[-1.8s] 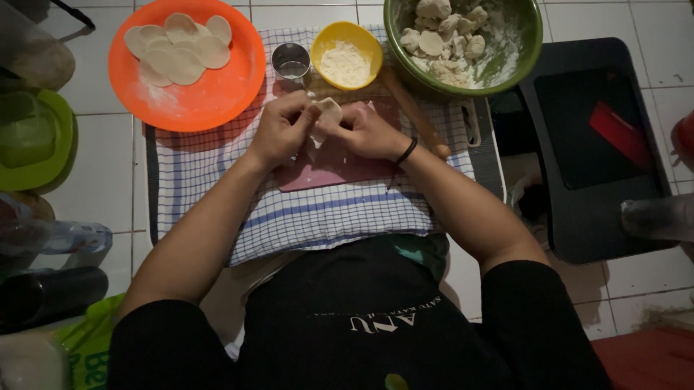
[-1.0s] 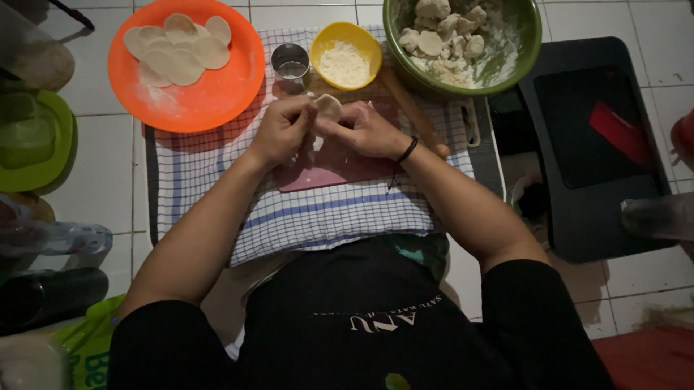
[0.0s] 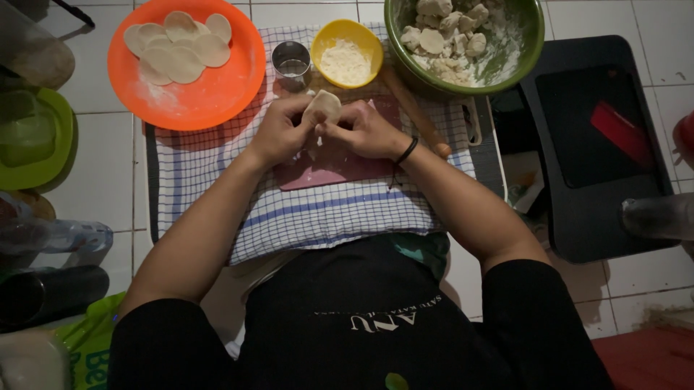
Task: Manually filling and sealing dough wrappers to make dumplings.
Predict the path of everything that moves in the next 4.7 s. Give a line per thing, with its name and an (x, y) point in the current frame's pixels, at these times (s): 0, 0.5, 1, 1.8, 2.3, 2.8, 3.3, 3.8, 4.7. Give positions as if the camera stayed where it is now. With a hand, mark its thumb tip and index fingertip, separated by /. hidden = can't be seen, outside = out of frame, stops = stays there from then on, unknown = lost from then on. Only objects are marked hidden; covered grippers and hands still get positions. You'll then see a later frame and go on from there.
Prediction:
small flattened piece of dough: (323, 107) (327, 110) (325, 120) (327, 125) (322, 122) (322, 125) (322, 124) (321, 129) (328, 132)
left hand: (324, 106)/(316, 129) (321, 109)/(314, 133) (326, 105)/(316, 134) (325, 105)/(320, 127) (319, 103)/(319, 121) (322, 110)/(318, 112) (325, 113)/(323, 113) (321, 105)/(321, 115) (324, 108)/(320, 134)
right hand: (321, 133)/(328, 140) (322, 133)/(333, 143) (322, 122)/(344, 141) (322, 118)/(344, 142) (320, 129)/(337, 143) (316, 135)/(335, 148) (320, 133)/(341, 145) (321, 122)/(339, 142) (326, 111)/(345, 140)

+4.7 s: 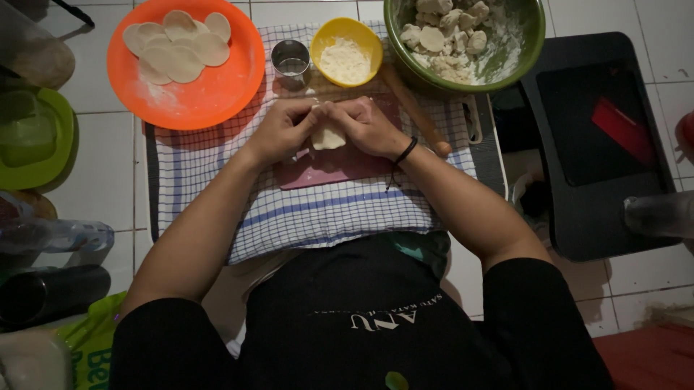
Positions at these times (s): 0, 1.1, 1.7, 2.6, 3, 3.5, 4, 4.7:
small flattened piece of dough: (327, 130) (323, 127) (321, 130) (325, 120) (325, 117) (320, 115) (317, 109) (317, 115)
left hand: (324, 106)/(319, 132) (320, 98)/(319, 128) (323, 104)/(320, 128) (320, 103)/(321, 123) (319, 100)/(322, 119) (314, 98)/(318, 106) stops
right hand: (326, 109)/(344, 138) (322, 105)/(347, 134) (323, 112)/(334, 136) (330, 103)/(342, 128) (320, 118)/(336, 133) (317, 122)/(336, 139) (314, 127)/(328, 143) (317, 128)/(334, 143)

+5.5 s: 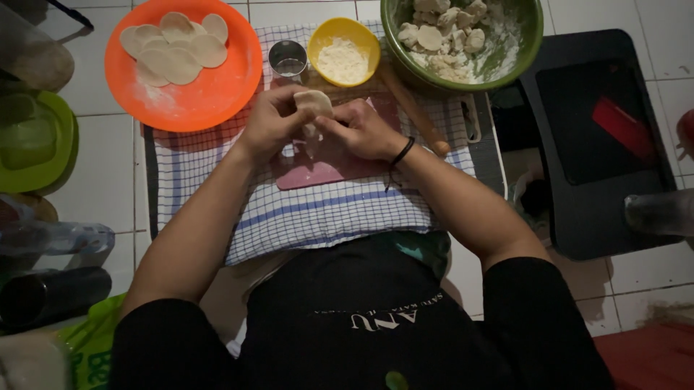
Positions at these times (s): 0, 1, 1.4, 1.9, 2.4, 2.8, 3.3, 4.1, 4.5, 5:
left hand: (320, 110)/(321, 103) (313, 97)/(316, 108) (322, 106)/(318, 104) (316, 101)/(319, 115) (311, 98)/(309, 101) (307, 97)/(310, 104) (305, 92)/(315, 106) (305, 89)/(308, 93) (306, 98)/(307, 83) (320, 109)/(320, 89)
right hand: (317, 123)/(337, 143) (309, 136)/(330, 147) (321, 124)/(340, 141) (315, 120)/(333, 140) (309, 131)/(325, 143) (334, 95)/(331, 112) (311, 115)/(326, 118) (309, 132)/(315, 100) (323, 121)/(316, 87) (322, 106)/(320, 94)

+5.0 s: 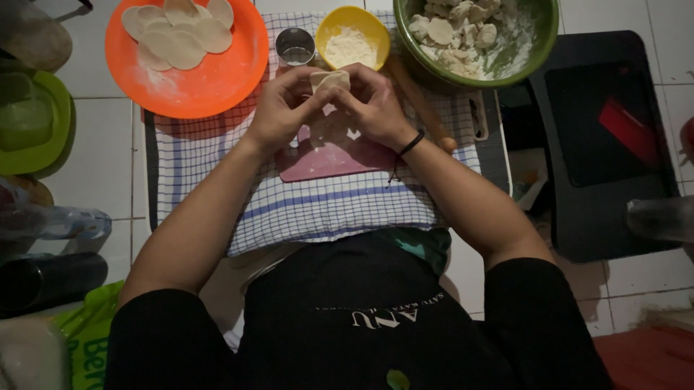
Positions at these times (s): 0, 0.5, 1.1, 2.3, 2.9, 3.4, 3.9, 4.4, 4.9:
small flattened piece of dough: (330, 83) (332, 84) (335, 81) (328, 100) (325, 100) (328, 97) (331, 93) (332, 100) (328, 110)
left hand: (329, 98)/(330, 77) (326, 94)/(333, 80) (325, 87)/(323, 75) (335, 213)/(338, 222) unknown
right hand: (331, 94)/(330, 82) (330, 96)/(333, 88) (338, 82)/(335, 92) (336, 97)/(333, 105) (334, 100)/(331, 105) (333, 104)/(334, 111) (339, 96)/(333, 101) (332, 99)/(343, 125) (330, 103)/(343, 126)

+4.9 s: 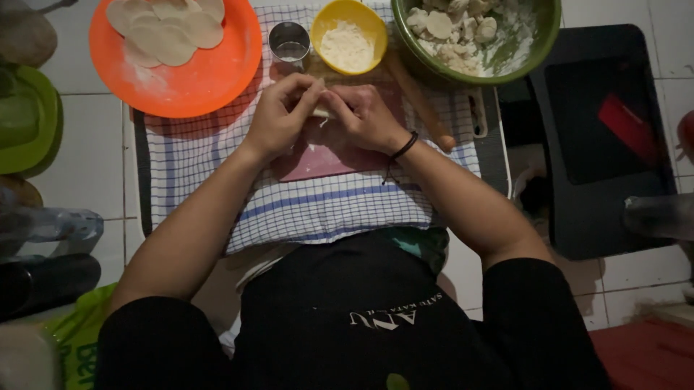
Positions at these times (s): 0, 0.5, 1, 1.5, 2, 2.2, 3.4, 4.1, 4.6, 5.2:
left hand: (320, 88)/(326, 89) (313, 87)/(319, 91) (317, 91)/(321, 94) (320, 93)/(322, 97) (316, 94)/(310, 102) (314, 91)/(313, 96) (322, 99)/(324, 99) (327, 106)/(326, 96) (317, 97)/(316, 95) (315, 99)/(319, 87)
right hand: (322, 93)/(336, 118) (319, 101)/(332, 122) (318, 107)/(335, 125) (329, 116)/(324, 117) (313, 130)/(320, 128) (321, 115)/(325, 122) (327, 92)/(338, 119) (333, 86)/(336, 107) (320, 113)/(325, 121) (322, 113)/(324, 124)

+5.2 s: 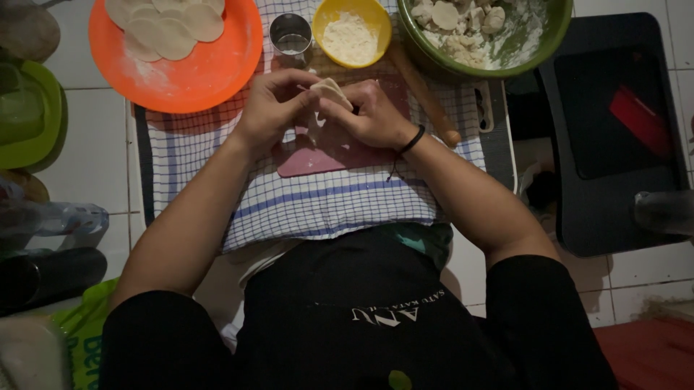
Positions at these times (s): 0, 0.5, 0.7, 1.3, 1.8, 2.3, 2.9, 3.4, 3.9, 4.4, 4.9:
small flattened piece of dough: (329, 95) (327, 103) (326, 106) (323, 104) (322, 94) (321, 102) (322, 110) (322, 110) (325, 109) (321, 111) (319, 111)
left hand: (317, 97)/(321, 84) (316, 92)/(323, 87) (317, 95)/(323, 91) (319, 92)/(325, 94) (319, 93)/(315, 95) (319, 95)/(316, 95) (324, 98)/(322, 101) (320, 93)/(320, 91) (319, 89)/(324, 89) (319, 88)/(325, 88) (317, 92)/(318, 95)
right hand: (324, 111)/(326, 122) (323, 104)/(336, 132) (322, 113)/(330, 130) (326, 103)/(336, 120) (324, 103)/(322, 109) (322, 112)/(327, 117) (324, 112)/(333, 122) (321, 107)/(332, 119) (322, 103)/(332, 116) stops

